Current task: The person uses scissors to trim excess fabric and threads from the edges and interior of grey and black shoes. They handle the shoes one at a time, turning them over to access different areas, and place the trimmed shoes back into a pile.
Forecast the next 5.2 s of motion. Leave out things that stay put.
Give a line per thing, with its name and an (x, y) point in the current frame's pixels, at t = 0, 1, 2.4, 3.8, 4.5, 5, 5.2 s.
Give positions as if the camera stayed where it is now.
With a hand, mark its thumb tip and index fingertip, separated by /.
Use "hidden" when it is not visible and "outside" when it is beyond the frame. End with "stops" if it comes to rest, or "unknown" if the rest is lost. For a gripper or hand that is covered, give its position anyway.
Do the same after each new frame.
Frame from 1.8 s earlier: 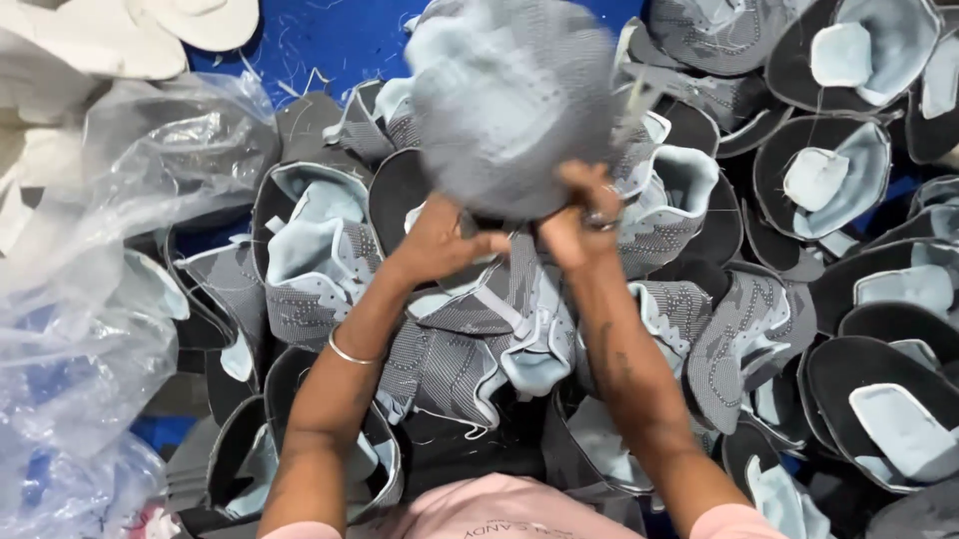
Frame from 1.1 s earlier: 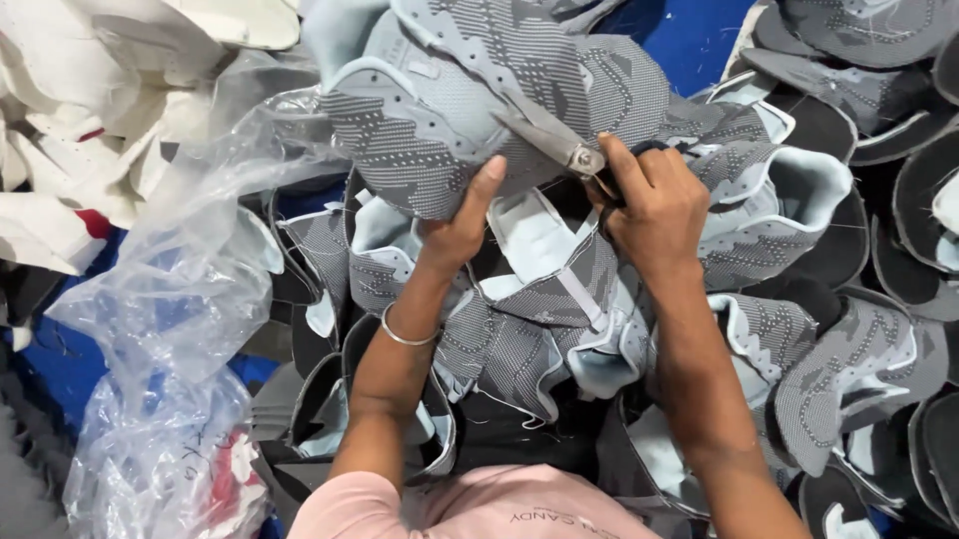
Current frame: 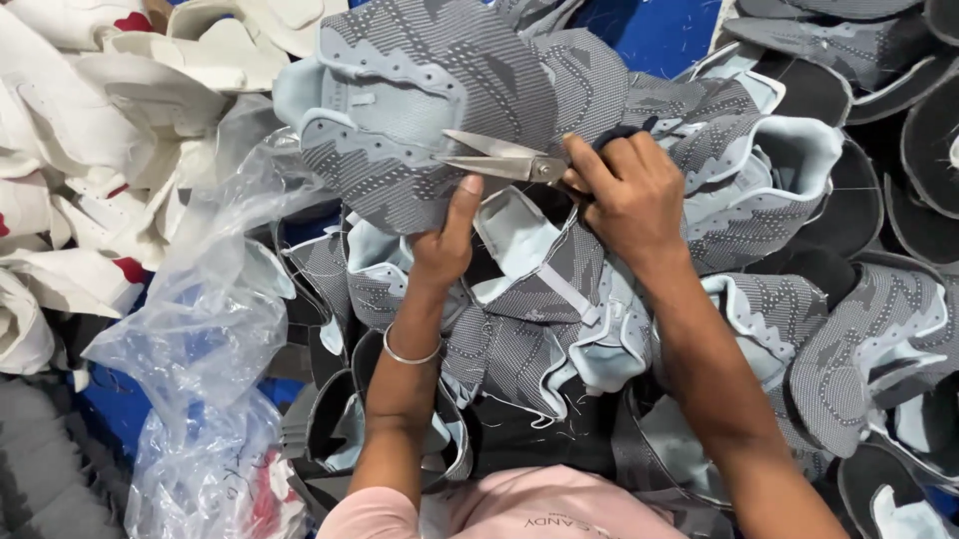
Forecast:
metal scissors with black handles: (542, 169) (750, 79) (544, 167) (555, 139) (655, 96) (575, 152) (577, 155)
grey knit shoe upper with light blue tongue: (420, 114) (605, 101) (461, 134) (476, 124) (519, 90) (457, 98) (453, 101)
left hand: (474, 187)/(476, 170) (510, 206)/(441, 163) (390, 181)/(402, 168) (414, 164)/(412, 151) (478, 169)/(493, 135) (464, 196)/(438, 159) (453, 201)/(427, 160)
right hand: (567, 171)/(567, 137) (669, 154)/(668, 71) (569, 183)/(549, 137) (573, 165)/(565, 134) (580, 135)/(624, 96) (597, 155)/(583, 109) (596, 159)/(586, 111)

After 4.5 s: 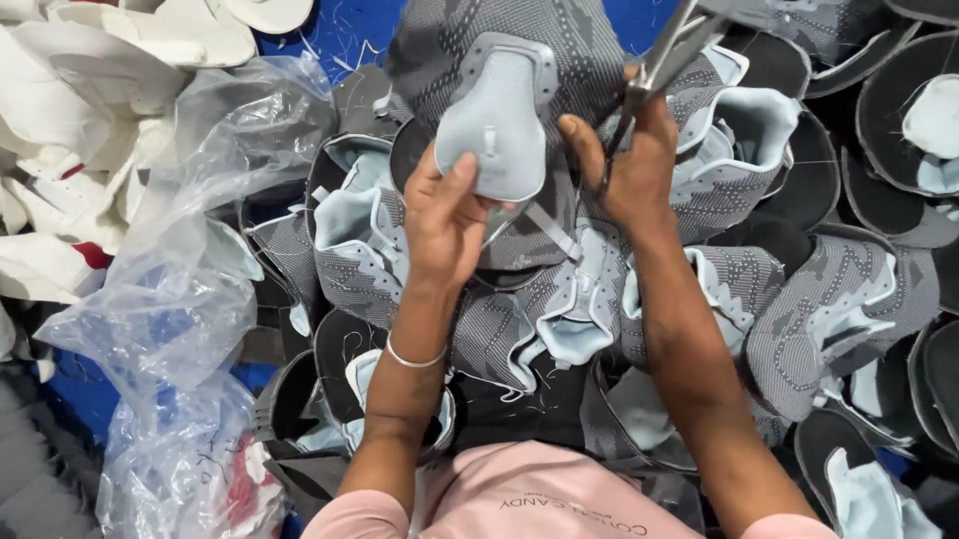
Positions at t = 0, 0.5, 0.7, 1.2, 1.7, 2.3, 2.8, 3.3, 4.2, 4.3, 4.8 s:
metal scissors with black handles: (641, 87) (559, 143) (561, 147) (546, 155) (542, 160) (546, 155) (544, 157) (576, 135) (504, 214) (502, 214) (515, 223)
grey knit shoe upper with light blue tongue: (502, 78) (436, 84) (432, 87) (421, 93) (440, 89) (430, 92) (443, 90) (446, 82) (423, 95) (429, 93) (459, 99)
left hand: (458, 160)/(474, 125) (444, 189)/(416, 149) (432, 194)/(404, 150) (433, 199)/(406, 163) (408, 186)/(390, 145) (405, 190)/(380, 152) (417, 184)/(400, 145) (431, 176)/(360, 135) (385, 161)/(379, 157) (380, 161)/(378, 160) (412, 184)/(405, 180)
right hand: (564, 126)/(609, 87) (581, 147)/(568, 99) (579, 151)/(571, 101) (572, 155)/(550, 115) (563, 175)/(552, 141) (573, 160)/(553, 117) (576, 162)/(565, 132) (558, 202)/(569, 163) (562, 239)/(526, 264) (557, 244)/(520, 264) (560, 272)/(539, 261)

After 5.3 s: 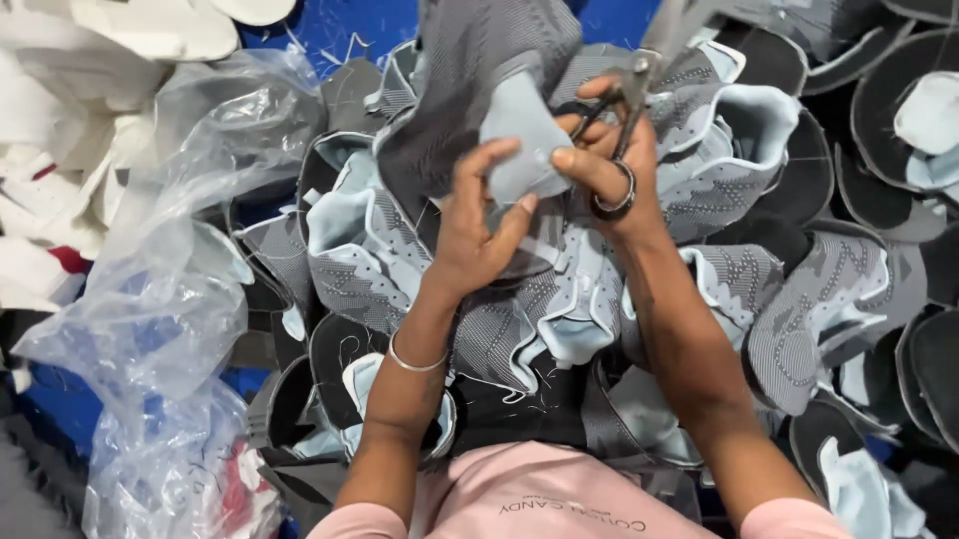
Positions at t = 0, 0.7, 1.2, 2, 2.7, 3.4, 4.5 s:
metal scissors with black handles: (638, 78) (629, 66) (624, 65) (513, 207) (635, 67) (659, 43) (712, 51)
grey knit shoe upper with light blue tongue: (482, 93) (499, 84) (447, 64) (416, 92) (497, 93) (502, 85) (508, 74)
left hand: (531, 196)/(514, 154) (514, 171)/(509, 169) (475, 161)/(470, 156) (419, 161)/(411, 162) (490, 183)/(484, 175) (511, 170)/(499, 126) (429, 77)/(428, 77)
right hand: (567, 152)/(593, 86) (564, 142)/(580, 94) (583, 146)/(574, 108) (555, 257)/(524, 251) (574, 155)/(596, 106) (583, 108)/(609, 62) (629, 81)/(643, 58)

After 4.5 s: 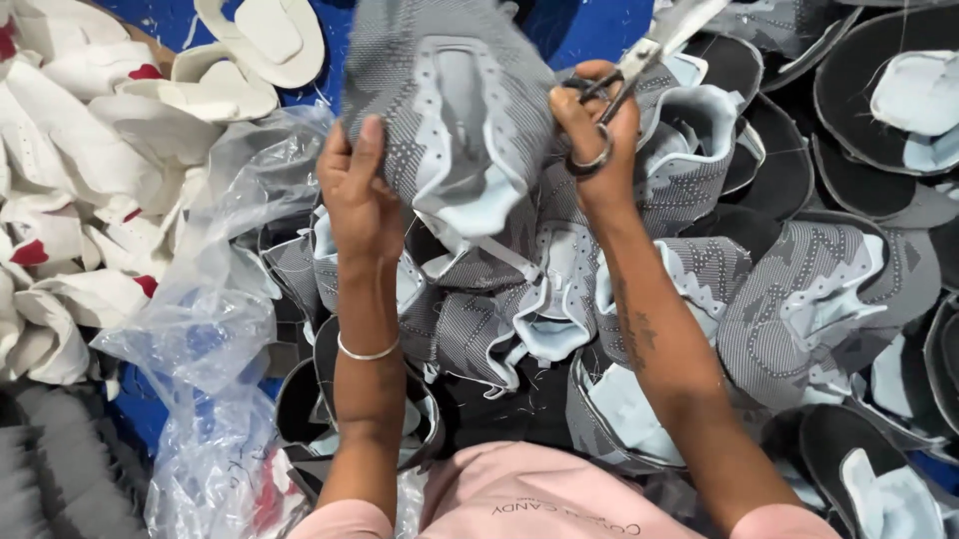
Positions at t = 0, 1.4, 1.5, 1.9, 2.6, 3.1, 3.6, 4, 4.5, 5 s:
metal scissors with black handles: (637, 60) (585, 240) (582, 256) (582, 310) (560, 315) (561, 322) (642, 299) (601, 217) (608, 211) (591, 327)
grey knit shoe upper with light blue tongue: (447, 111) (497, 245) (493, 259) (496, 258) (484, 255) (481, 256) (459, 259) (481, 261) (490, 257) (475, 254)
left hand: (371, 125)/(373, 125) (496, 257)/(498, 199) (508, 267)/(496, 198) (513, 249)/(515, 222) (491, 225)/(486, 221) (493, 237)/(487, 233) (474, 282)/(476, 275) (494, 287)/(502, 252) (508, 267)/(499, 257) (498, 242)/(493, 232)
right hand: (563, 98)/(579, 76) (540, 301)/(549, 270) (528, 311)/(544, 292) (555, 361)/(563, 341) (593, 357)/(551, 354) (585, 369)/(552, 362) (578, 351)/(614, 302) (553, 279)/(576, 247) (561, 263)/(579, 243) (600, 383)/(584, 348)

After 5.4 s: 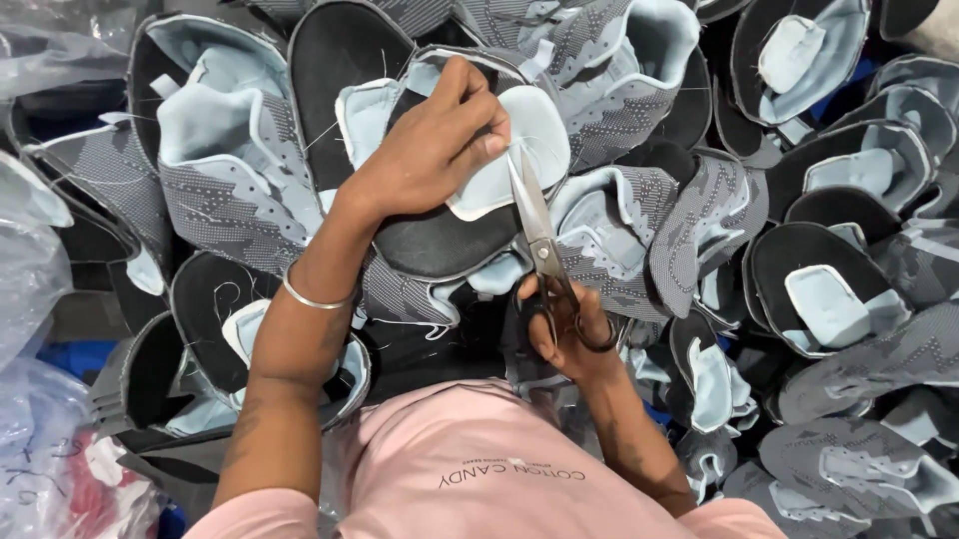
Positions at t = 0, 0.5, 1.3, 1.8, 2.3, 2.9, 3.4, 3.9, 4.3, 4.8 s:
metal scissors with black handles: (542, 253) (570, 257) (530, 245) (532, 252) (523, 254) (576, 98) (584, 88) (628, 81) (652, 81) (645, 82)
grey knit shoe upper with light blue tongue: (472, 165) (466, 160) (464, 165) (462, 165) (456, 168) (447, 159) (456, 158) (486, 97) (535, 83) (520, 69)
left hand: (501, 147)/(495, 130) (497, 149)/(492, 134) (497, 149)/(488, 133) (495, 150)/(488, 132) (495, 162)/(489, 147) (344, 70)/(332, 17) (492, 214)/(479, 221) (466, 189)/(493, 131) (459, 112)/(444, 63) (460, 90)/(445, 43)
right hand: (599, 294)/(523, 292) (577, 315)/(543, 296) (580, 279)/(514, 287) (575, 289)/(511, 287) (548, 307)/(504, 290) (532, 151)/(558, 133) (534, 135)/(548, 119) (583, 126)/(571, 108) (632, 130)/(599, 102) (603, 128)/(600, 88)

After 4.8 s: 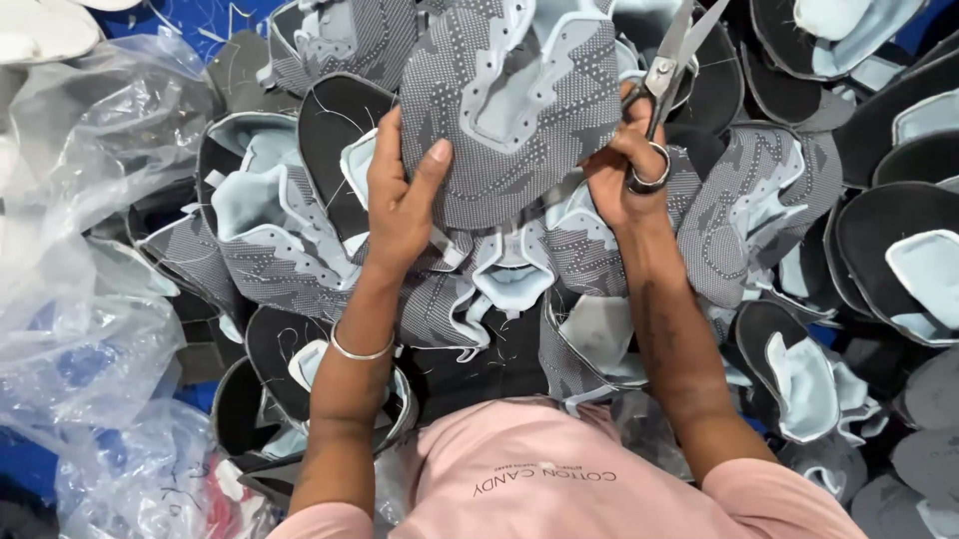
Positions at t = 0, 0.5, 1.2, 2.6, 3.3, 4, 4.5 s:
metal scissors with black handles: (661, 75) (675, 71) (644, 78) (522, 155) (526, 164) (569, 132) (666, 76)
grey knit shoe upper with light blue tongue: (509, 102) (521, 108) (395, 101) (315, 249) (344, 252) (348, 205) (529, 62)
left hand: (441, 142)/(429, 101) (471, 168)/(460, 134) (450, 179)/(414, 109) (389, 148)/(390, 113) (345, 202)/(346, 167) (416, 159)/(420, 107) (468, 137)/(417, 55)
right hand: (619, 135)/(614, 92) (620, 130)/(617, 83) (619, 133)/(587, 89) (500, 212)/(523, 128) (515, 183)/(535, 161) (522, 189)/(533, 150) (604, 136)/(600, 73)

